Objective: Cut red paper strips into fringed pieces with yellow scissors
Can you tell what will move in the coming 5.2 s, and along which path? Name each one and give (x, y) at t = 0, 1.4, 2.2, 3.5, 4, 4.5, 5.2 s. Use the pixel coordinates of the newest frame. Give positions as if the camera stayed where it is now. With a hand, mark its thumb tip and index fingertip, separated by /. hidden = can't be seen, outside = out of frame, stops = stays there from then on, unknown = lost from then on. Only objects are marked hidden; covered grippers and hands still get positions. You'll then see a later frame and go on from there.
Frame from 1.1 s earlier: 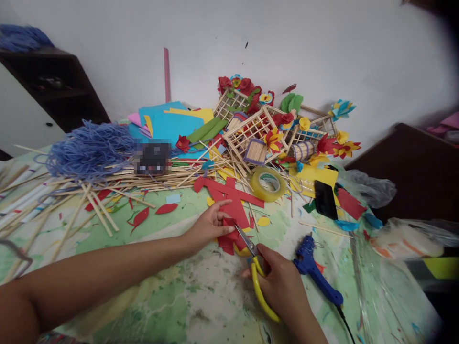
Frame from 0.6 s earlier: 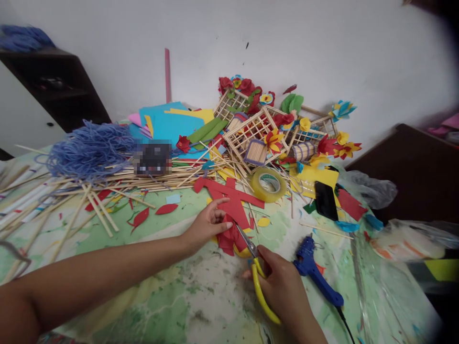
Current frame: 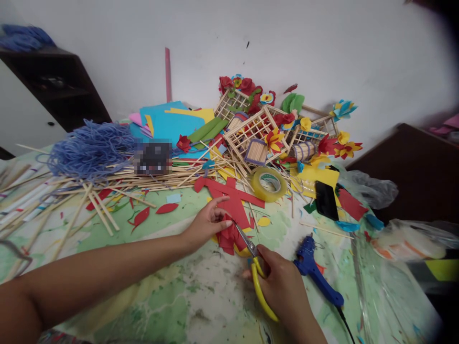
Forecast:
scissors with yellow and red handles: (257, 265) (257, 263) (255, 262) (271, 268) (264, 258) (256, 260) (257, 261)
small folded red paper piece: (229, 221) (229, 222) (228, 218) (253, 258) (231, 221) (233, 225) (234, 228)
left hand: (233, 221)/(229, 198) (235, 225)/(231, 201) (233, 219)/(227, 199) (253, 270)/(254, 245) (238, 223)/(235, 222) (241, 231)/(238, 229) (243, 236)/(241, 234)
right hand: (254, 267)/(254, 254) (252, 265)/(254, 249) (251, 267)/(253, 246) (253, 259)/(260, 243) (261, 262)/(265, 241) (252, 265)/(256, 237) (250, 265)/(257, 238)

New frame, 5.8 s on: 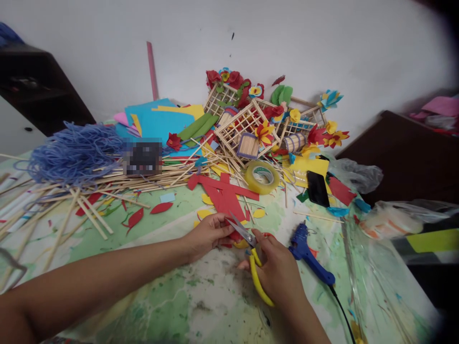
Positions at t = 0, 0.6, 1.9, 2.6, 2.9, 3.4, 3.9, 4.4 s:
scissors with yellow and red handles: (255, 253) (256, 254) (259, 245) (258, 256) stops
small folded red paper piece: (230, 223) (229, 219) (235, 233) (241, 250) (241, 243) (227, 219) stops
left hand: (237, 227)/(237, 226) (236, 223)/(235, 225) (239, 234)/(238, 227) (245, 258)/(248, 229) (246, 240)/(240, 235) (235, 224)/(232, 220) (236, 225)/(233, 219) (234, 225)/(229, 216)
right hand: (249, 256)/(252, 230) (247, 257)/(252, 232) (252, 252)/(253, 235) (248, 259)/(247, 239) (251, 257)/(250, 240) (250, 258)/(254, 233) stops

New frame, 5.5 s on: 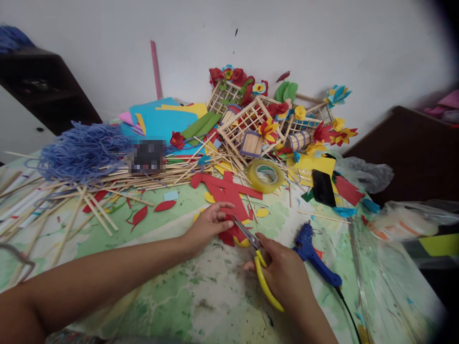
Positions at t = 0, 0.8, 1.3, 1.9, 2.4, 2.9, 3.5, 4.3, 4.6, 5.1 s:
scissors with yellow and red handles: (259, 255) (259, 255) (260, 253) (258, 257) (258, 260) (273, 249) (258, 255) stops
small folded red paper piece: (230, 219) (231, 215) (231, 215) (241, 245) (244, 243) (237, 230) (231, 223) stops
left hand: (236, 223)/(233, 207) (234, 218)/(231, 204) (233, 217)/(229, 203) (248, 262)/(251, 223) (247, 246)/(242, 208) (241, 230)/(234, 203) (239, 227)/(232, 200) stops
right hand: (250, 259)/(255, 235) (252, 257)/(255, 237) (253, 255)/(257, 235) (250, 257)/(250, 234) (257, 261)/(251, 240) (265, 253)/(268, 231) (251, 259)/(256, 230) (251, 259)/(255, 231) stops

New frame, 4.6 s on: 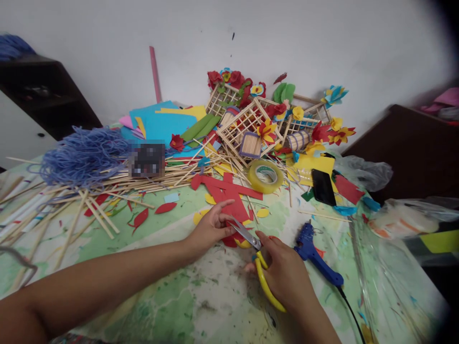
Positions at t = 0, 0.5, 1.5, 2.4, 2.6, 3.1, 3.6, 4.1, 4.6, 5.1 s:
scissors with yellow and red handles: (260, 256) (260, 256) (262, 253) (261, 256) (261, 255) (261, 255) (261, 255) (267, 246) (270, 243) (272, 234)
left hand: (238, 230)/(233, 202) (237, 228)/(231, 199) (237, 223)/(230, 198) (237, 226)/(233, 200) (237, 226)/(233, 200) (236, 226)/(233, 201) (236, 225)/(232, 200) (234, 221)/(231, 199) (234, 222)/(230, 200) (237, 224)/(235, 214)
right hand: (252, 260)/(256, 233) (253, 260)/(255, 235) (256, 255)/(258, 235) (252, 261)/(257, 235) (253, 261)/(256, 235) (252, 260)/(256, 235) (252, 259)/(256, 236) (263, 247)/(267, 232) (266, 244)/(272, 233) (272, 246)/(278, 229)

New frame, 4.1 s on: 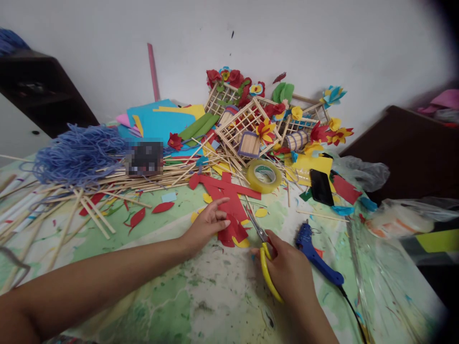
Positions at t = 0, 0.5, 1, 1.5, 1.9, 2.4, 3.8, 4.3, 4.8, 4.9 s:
scissors with yellow and red handles: (265, 246) (268, 243) (270, 234) (270, 232) (271, 232) (272, 233) (278, 243) stops
small folded red paper piece: (229, 218) (231, 221) (230, 221) (207, 183) (192, 171) hidden hidden hidden hidden hidden
wide red paper strip: hidden hidden hidden hidden hidden (237, 223) (225, 221) (227, 217) (231, 217) (230, 219)
left hand: (232, 221)/(229, 199) (232, 222)/(229, 200) (235, 224)/(233, 214) (211, 183)/(210, 184) (194, 171)/(196, 169) (229, 225)/(236, 220) (233, 222)/(235, 220) (227, 216)/(229, 217) (233, 228)/(235, 224) (233, 225)/(235, 225)
right hand: (261, 247)/(265, 232) (264, 244)/(270, 233) (270, 246)/(276, 228) (271, 246)/(276, 228) (271, 246)/(276, 229) (274, 245)/(278, 231) (228, 239)/(236, 211) (227, 235)/(224, 232) (233, 228)/(232, 232) (233, 229)/(231, 232)

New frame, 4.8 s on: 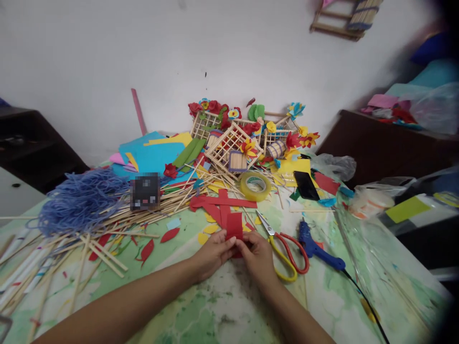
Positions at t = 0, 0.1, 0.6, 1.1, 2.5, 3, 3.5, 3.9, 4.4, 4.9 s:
wide red paper strip: (234, 230) (233, 232) (233, 232) (236, 229) (236, 232) (239, 231) (246, 224) (241, 230) (235, 226) (240, 228)
left hand: (238, 239)/(238, 235) (237, 237)/(238, 236) (237, 235)/(240, 234) (239, 237)/(237, 242) (237, 238)/(229, 252) (236, 237)/(229, 254) (233, 234)/(232, 226) (235, 242)/(232, 227) (232, 235)/(227, 214) (233, 242)/(233, 221)
right hand: (237, 240)/(237, 244) (237, 240)/(236, 243) (237, 241)/(240, 241) (240, 238)/(244, 237) (239, 240)/(243, 256) (242, 238)/(245, 255) (248, 233)/(251, 248) (238, 240)/(243, 253) (244, 239)/(247, 225) (240, 245)/(242, 240)

